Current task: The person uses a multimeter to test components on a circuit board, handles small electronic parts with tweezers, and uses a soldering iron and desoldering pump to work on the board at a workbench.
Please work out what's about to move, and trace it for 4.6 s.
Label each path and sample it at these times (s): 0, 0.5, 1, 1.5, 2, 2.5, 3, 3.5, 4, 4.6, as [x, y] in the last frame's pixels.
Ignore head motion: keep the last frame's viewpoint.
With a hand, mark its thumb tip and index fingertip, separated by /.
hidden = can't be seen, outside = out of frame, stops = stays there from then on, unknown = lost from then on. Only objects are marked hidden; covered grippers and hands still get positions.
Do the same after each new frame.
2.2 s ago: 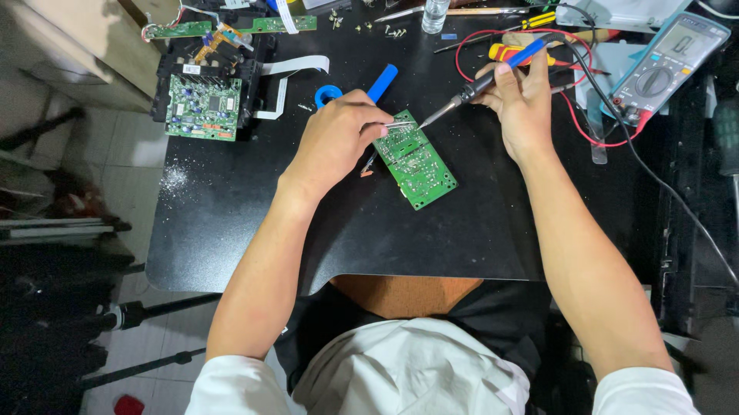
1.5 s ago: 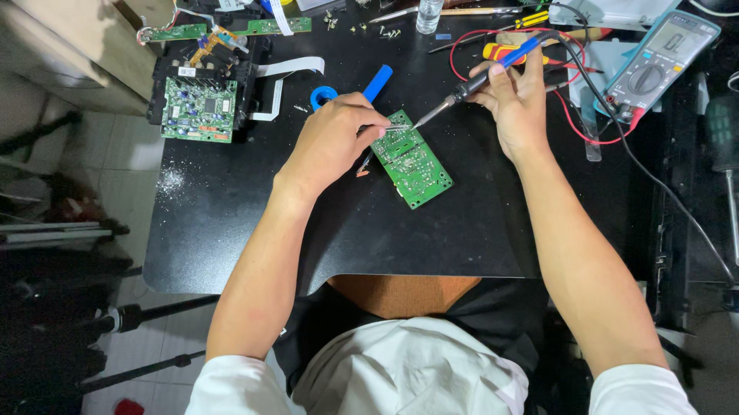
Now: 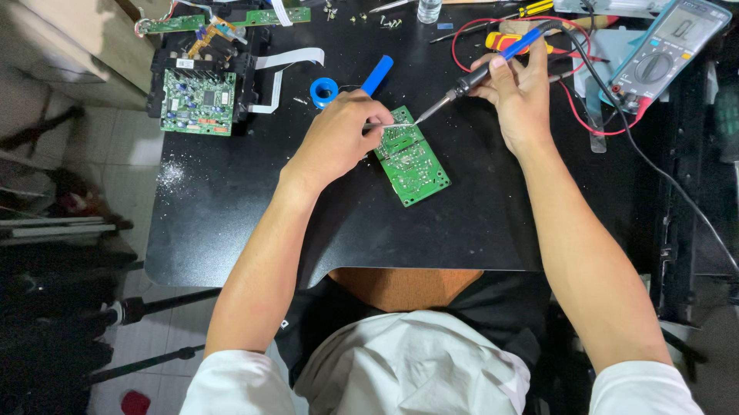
blue-handled soldering iron: [480, 74] [481, 73] [481, 73] [481, 74] [482, 74] [483, 75] [482, 75] [484, 72] [513, 56] [535, 40]
metal tweezers: [379, 126] [379, 125] [380, 125] [380, 125] [381, 127] [380, 123] [383, 126] [388, 122] [405, 91] [412, 91]
left hand: [381, 132]/[388, 122] [384, 131]/[386, 123] [383, 132]/[386, 121] [380, 132]/[386, 123] [381, 132]/[382, 125] [382, 129]/[382, 123] [381, 130]/[383, 125] [385, 130]/[388, 121] [394, 94]/[404, 81] [404, 116]/[389, 96]
right hand: [496, 57]/[512, 36] [498, 56]/[513, 32] [498, 57]/[514, 33] [498, 57]/[518, 30] [498, 57]/[515, 33] [499, 58]/[514, 33] [498, 57]/[515, 33] [499, 55]/[517, 32] [540, 39]/[550, 21] [564, 31]/[573, 14]

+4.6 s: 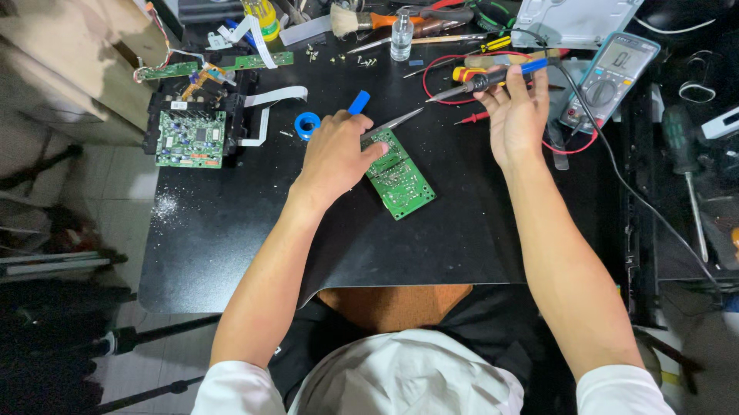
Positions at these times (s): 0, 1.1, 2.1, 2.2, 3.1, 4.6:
blue-handled soldering iron: [494, 78] [487, 79] [481, 87] stops
metal tweezers: [389, 124] hidden [410, 116] stops
left hand: [383, 146]/[369, 129] [401, 138]/[406, 128] [397, 157]/[400, 125] stops
right hand: [517, 70]/[524, 56] [515, 67]/[525, 44] [503, 73]/[524, 44] [500, 75]/[524, 44] [497, 75]/[527, 42] [499, 75]/[531, 42]

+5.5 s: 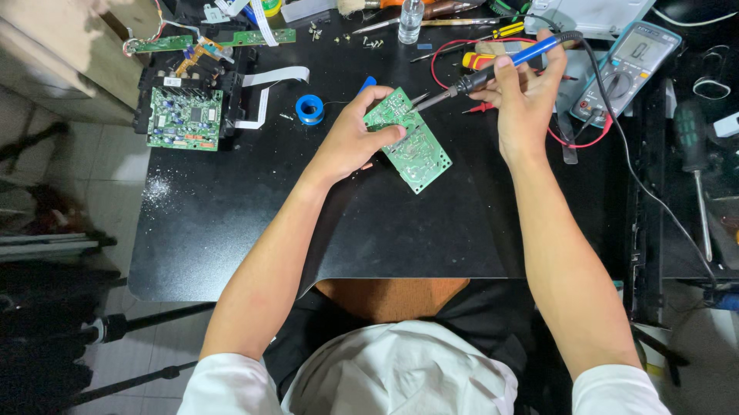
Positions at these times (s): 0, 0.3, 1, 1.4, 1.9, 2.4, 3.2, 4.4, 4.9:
right hand: [503, 59]/[543, 32] [503, 61]/[542, 33] [502, 62]/[542, 34] [501, 63]/[541, 35] [508, 62]/[542, 37] [502, 63]/[537, 40] [499, 66]/[534, 44] [510, 62]/[540, 42] [511, 61]/[541, 42]

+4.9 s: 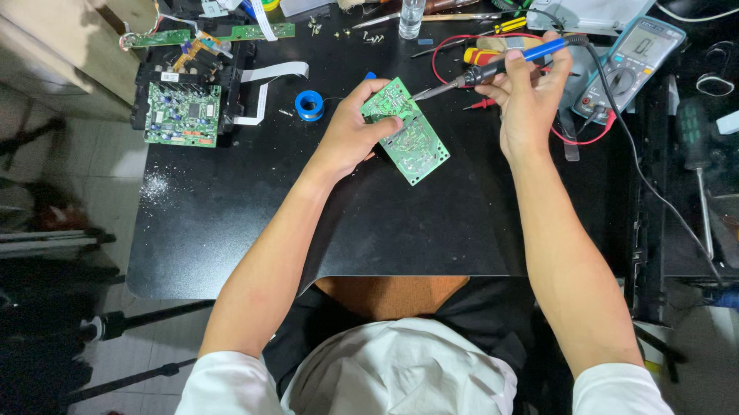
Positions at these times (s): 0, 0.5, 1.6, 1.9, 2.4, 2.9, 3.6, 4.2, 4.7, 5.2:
blue-handled soldering iron: [494, 68] [518, 43] [457, 69] [455, 70] [453, 77] [457, 76] [489, 62] [499, 53] [499, 49] [443, 84]
green rectangular circuit board: [405, 133] [408, 121] [421, 105] [421, 110] [417, 114] [417, 109] [435, 93] [439, 81] [441, 72] [415, 111]
left hand: [402, 124]/[400, 91] [402, 114]/[397, 79] [385, 79]/[401, 71] [390, 98]/[399, 81] [394, 97]/[404, 78] [397, 87]/[405, 73] [393, 82]/[404, 74] [358, 62]/[359, 48] [362, 69]/[356, 55] [366, 70]/[360, 53]
right hand: [517, 54]/[547, 34] [552, 39]/[534, 44] [411, 146]/[447, 84] [413, 152]/[448, 89] [403, 159]/[443, 95] [404, 150]/[447, 91] [414, 129]/[475, 79] [418, 122]/[477, 74] [422, 111]/[477, 76] [415, 145]/[432, 87]

